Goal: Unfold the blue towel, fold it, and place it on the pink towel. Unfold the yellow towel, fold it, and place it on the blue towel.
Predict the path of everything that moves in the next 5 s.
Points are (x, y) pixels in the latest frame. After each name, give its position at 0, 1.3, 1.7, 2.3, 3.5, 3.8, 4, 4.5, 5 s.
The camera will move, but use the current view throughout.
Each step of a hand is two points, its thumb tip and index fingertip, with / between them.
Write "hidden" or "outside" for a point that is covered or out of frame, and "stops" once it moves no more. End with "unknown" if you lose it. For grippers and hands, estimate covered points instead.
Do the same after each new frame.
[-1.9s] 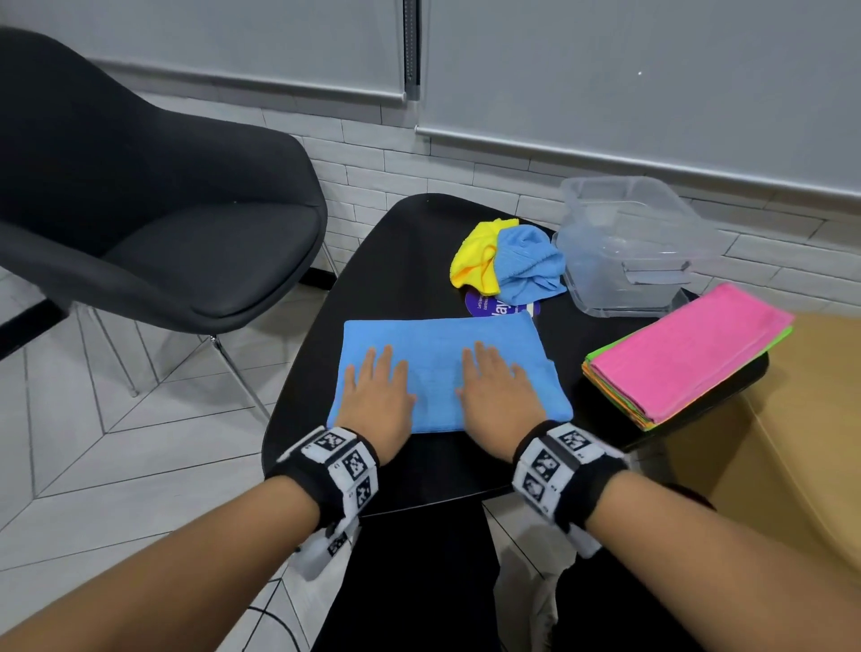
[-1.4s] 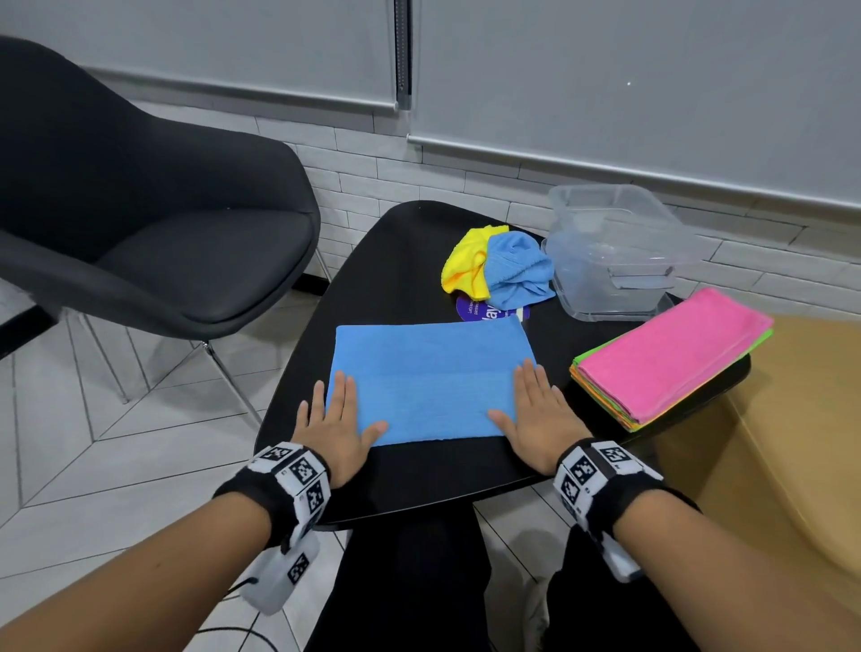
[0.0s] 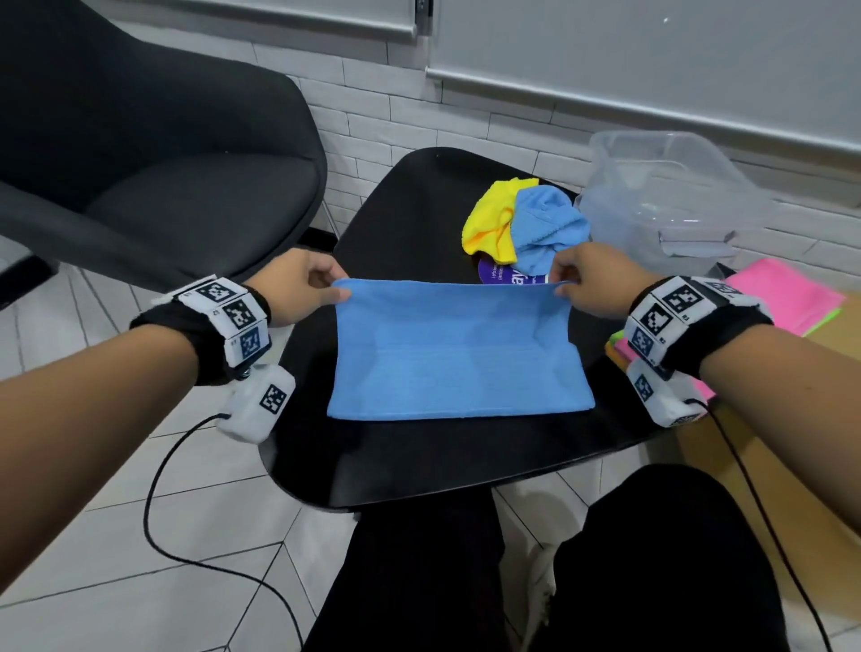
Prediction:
light blue towel: (457, 350) (455, 378) (456, 380) (453, 385) (789, 300) (755, 315) (733, 325) (743, 298) (743, 298)
left hand: (349, 292)/(348, 294) (411, 383)/(412, 343) (368, 379)/(361, 340) (343, 376)/(346, 353) (695, 331)/(698, 311) (680, 340)/(671, 320) (667, 348)/(662, 329) (741, 361)/(684, 300) (722, 360)/(669, 311)
right hand: (563, 286)/(555, 285) (469, 387)/(466, 347) (541, 380)/(552, 339) (566, 380)/(571, 374) outside (813, 252)/(823, 241) (787, 274)/(786, 268) (724, 287)/(755, 260) (725, 301)/(752, 276)

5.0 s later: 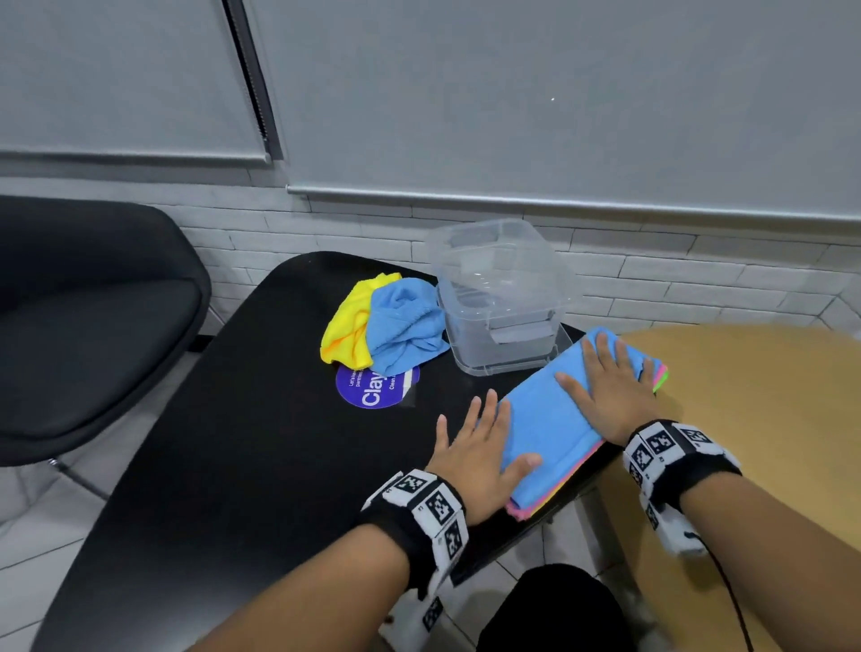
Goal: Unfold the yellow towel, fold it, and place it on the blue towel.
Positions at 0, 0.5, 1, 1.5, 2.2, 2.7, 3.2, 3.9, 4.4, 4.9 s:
yellow towel: (350, 324) (350, 324) (343, 329) (342, 311) (287, 444) (309, 425) (262, 433) (327, 466) (287, 501) (291, 504)
left hand: (540, 453)/(504, 399) (276, 470)/(267, 406) (264, 493)/(257, 421) (263, 493)/(255, 424) (256, 473)/(254, 435) (288, 535)/(281, 467) (267, 493)/(260, 452) (288, 462)/(276, 488) (88, 529)/(76, 517) (301, 553)/(240, 487)
right hand: (561, 374)/(587, 342) (461, 302)/(462, 312) (343, 352)/(321, 315) (329, 351)/(323, 352) (285, 488)/(284, 490) (378, 393)/(382, 380) (330, 444)/(295, 417) (391, 487)/(383, 479) (390, 511)/(388, 514) (362, 514)/(372, 493)

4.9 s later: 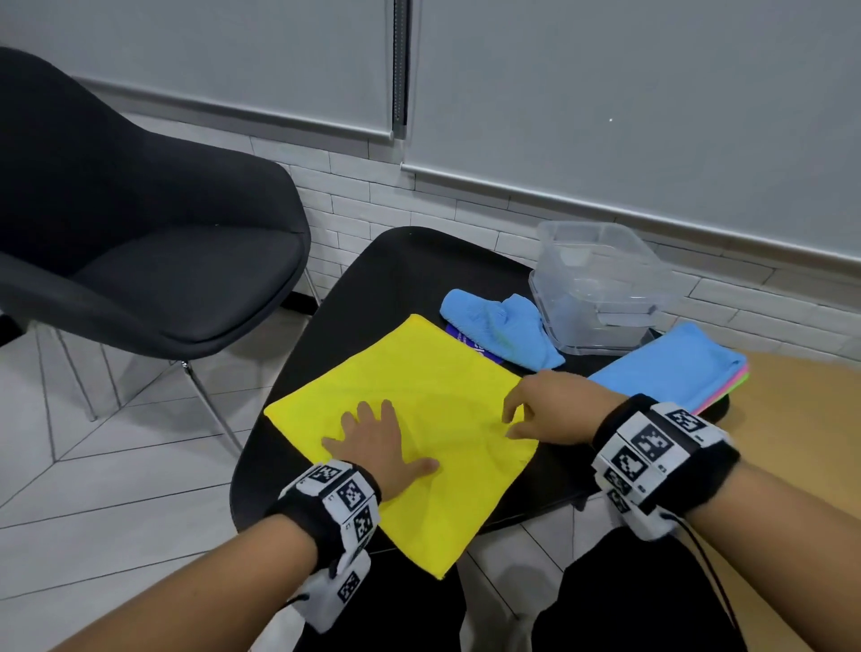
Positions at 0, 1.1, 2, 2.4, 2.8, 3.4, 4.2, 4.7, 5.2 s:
yellow towel: (420, 423) (398, 402) (403, 451) (405, 431) (405, 411) (396, 409) (404, 409) stops
left hand: (436, 458)/(382, 401) (360, 433)/(354, 383) (308, 564)/(319, 543) (297, 464)/(291, 473) (304, 415)/(299, 427) (311, 411)/(293, 402) (353, 449)/(318, 413) (302, 354)/(286, 337) (312, 349)/(313, 349)
right hand: (502, 432)/(503, 421) (429, 393)/(441, 343) (536, 507)/(519, 480) (531, 434)/(528, 438) (504, 394)/(497, 388) (494, 398)/(484, 373) (467, 437)/(492, 395) (484, 335)/(479, 327) (477, 339)/(466, 346)

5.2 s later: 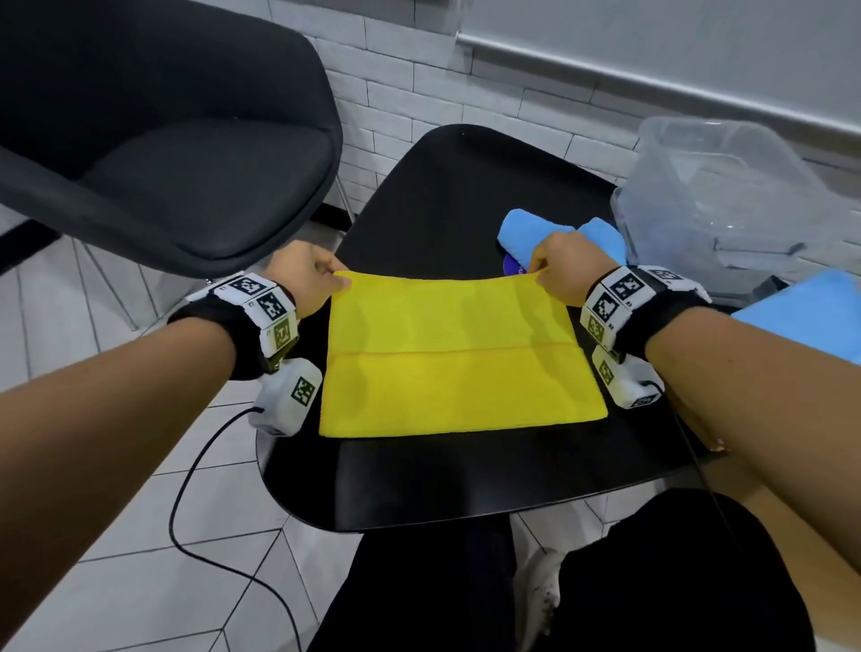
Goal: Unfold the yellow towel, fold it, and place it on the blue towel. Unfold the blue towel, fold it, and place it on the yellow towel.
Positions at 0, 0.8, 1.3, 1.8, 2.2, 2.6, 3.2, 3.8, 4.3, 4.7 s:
yellow towel: (455, 355) (459, 391) (452, 390) (453, 386) (453, 386) (461, 387) (726, 355) (851, 353) (845, 356) (839, 343)
left hand: (345, 277)/(346, 277) (333, 404)/(334, 413) (388, 379)/(402, 346) (383, 398)/(362, 349) (350, 357)/(345, 309) (347, 357)/(339, 350) (558, 316)/(603, 300) (719, 366)/(717, 352) (735, 370)/(719, 333) (802, 413)/(726, 341)
right hand: (546, 275)/(531, 282) (590, 397)/(577, 395) (530, 373)/(511, 349) (512, 386)/(523, 339) (566, 370)/(554, 327) (564, 375)/(580, 364) (845, 300)/outside outside (856, 285)/(844, 273) (758, 327)/(804, 289)

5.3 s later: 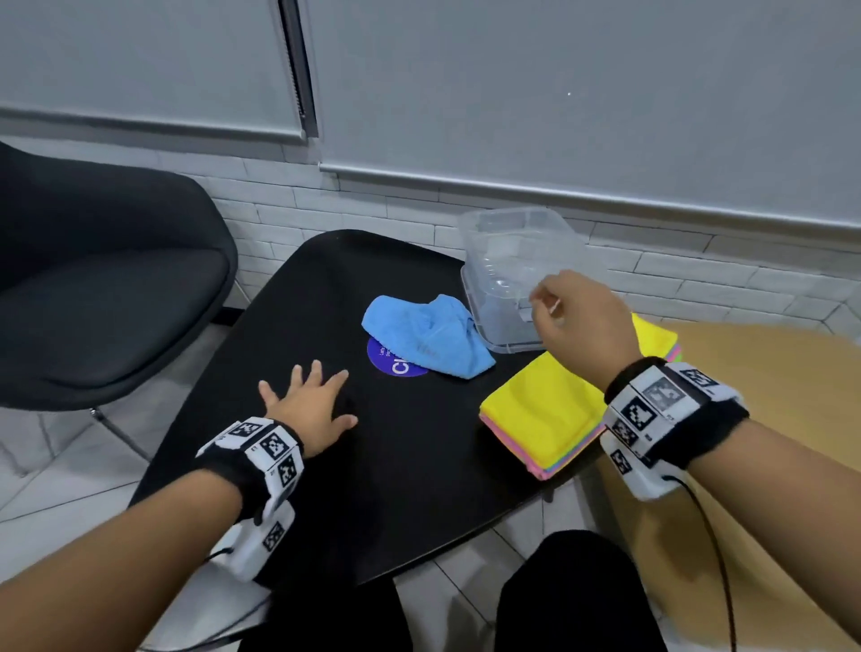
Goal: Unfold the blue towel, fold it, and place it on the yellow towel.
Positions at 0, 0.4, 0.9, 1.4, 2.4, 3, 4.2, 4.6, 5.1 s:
light blue towel: (429, 333) (409, 330) (408, 315) (339, 400) (361, 404) (329, 459) (320, 405) (330, 403) (346, 416)
left hand: (355, 414)/(344, 365) (297, 451)/(293, 398) (295, 453)/(292, 398) (234, 408)/(252, 392) (303, 450)/(302, 443) (284, 442)/(297, 444) (241, 452)/(255, 411) (237, 453)/(255, 411) (204, 489)/(233, 506)
right hand: (538, 305)/(534, 306) (414, 320)/(405, 304) (401, 328)/(393, 320) (366, 380)/(351, 383) (427, 374)/(417, 369) (406, 405)/(415, 378) (318, 403)/(295, 407) (394, 432)/(381, 430) (420, 394)/(393, 382)

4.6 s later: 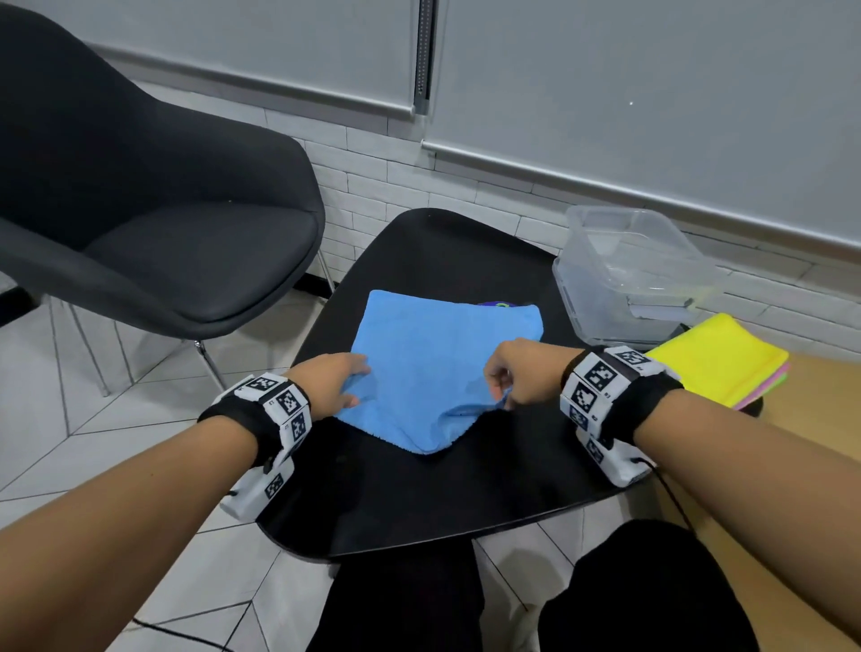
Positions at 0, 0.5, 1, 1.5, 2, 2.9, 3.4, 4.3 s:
light blue towel: (437, 367) (455, 382) (442, 379) (450, 376) (448, 381) (448, 406) (441, 390) (445, 393)
left hand: (354, 398)/(368, 363) (341, 422)/(364, 443) (449, 441)/(428, 420) (391, 377)/(388, 341) (356, 462)/(364, 418) (329, 402)/(324, 414) (335, 380)/(329, 387) (390, 428)/(372, 387)
right hand: (508, 402)/(498, 397) (531, 371)/(499, 357) (507, 351)/(475, 341) (530, 403)/(517, 399) (543, 485)/(539, 453) (562, 410)/(559, 407) (544, 381)/(538, 376) (479, 434)/(495, 394)

